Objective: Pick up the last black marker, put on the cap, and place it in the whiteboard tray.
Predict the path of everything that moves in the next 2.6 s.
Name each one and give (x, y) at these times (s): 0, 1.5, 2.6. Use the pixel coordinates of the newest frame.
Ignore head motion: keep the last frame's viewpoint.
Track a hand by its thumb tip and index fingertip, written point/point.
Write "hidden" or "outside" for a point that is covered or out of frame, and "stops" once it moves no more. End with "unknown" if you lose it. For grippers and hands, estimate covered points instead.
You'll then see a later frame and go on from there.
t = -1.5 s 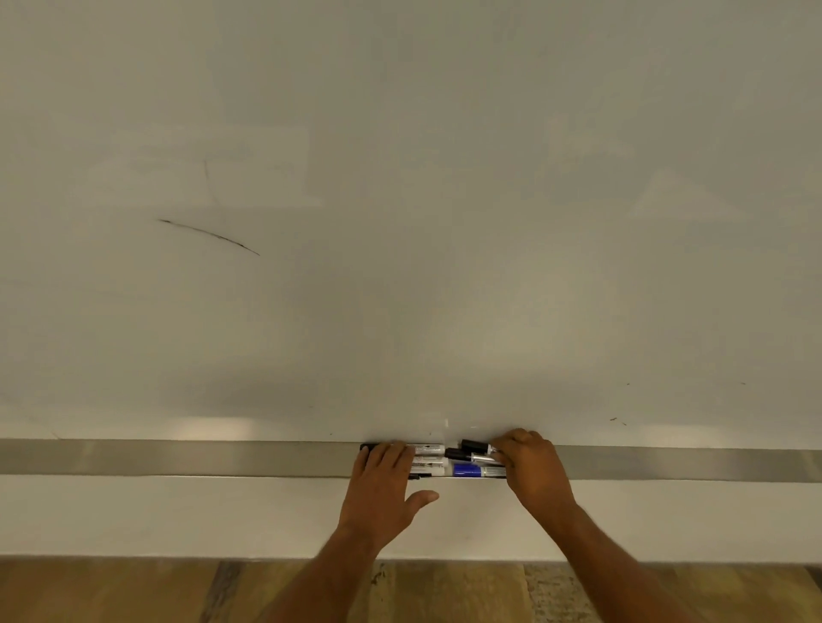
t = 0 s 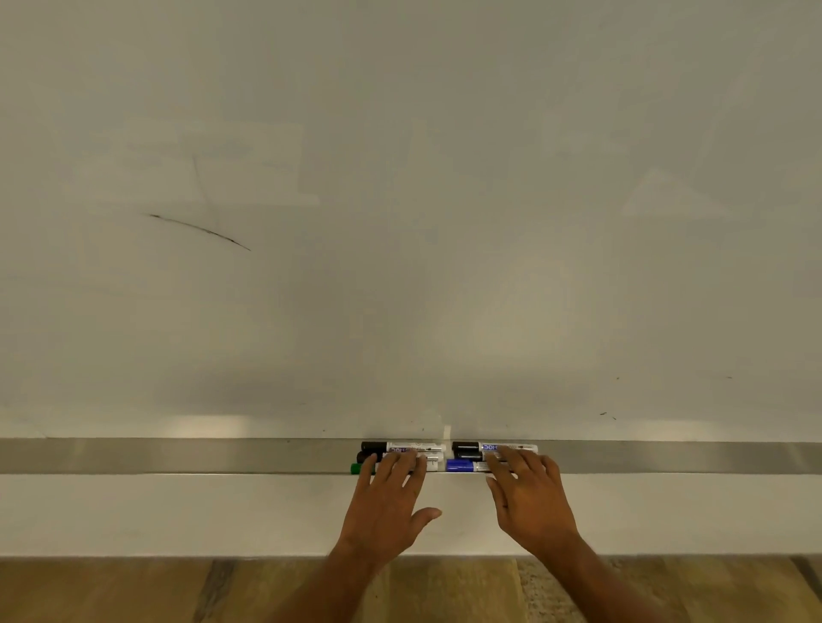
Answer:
left hand: (439, 505)/(421, 451) (447, 512)/(416, 444) (446, 522)/(413, 449)
right hand: (494, 473)/(495, 470) (470, 498)/(491, 457) (471, 501)/(511, 444)

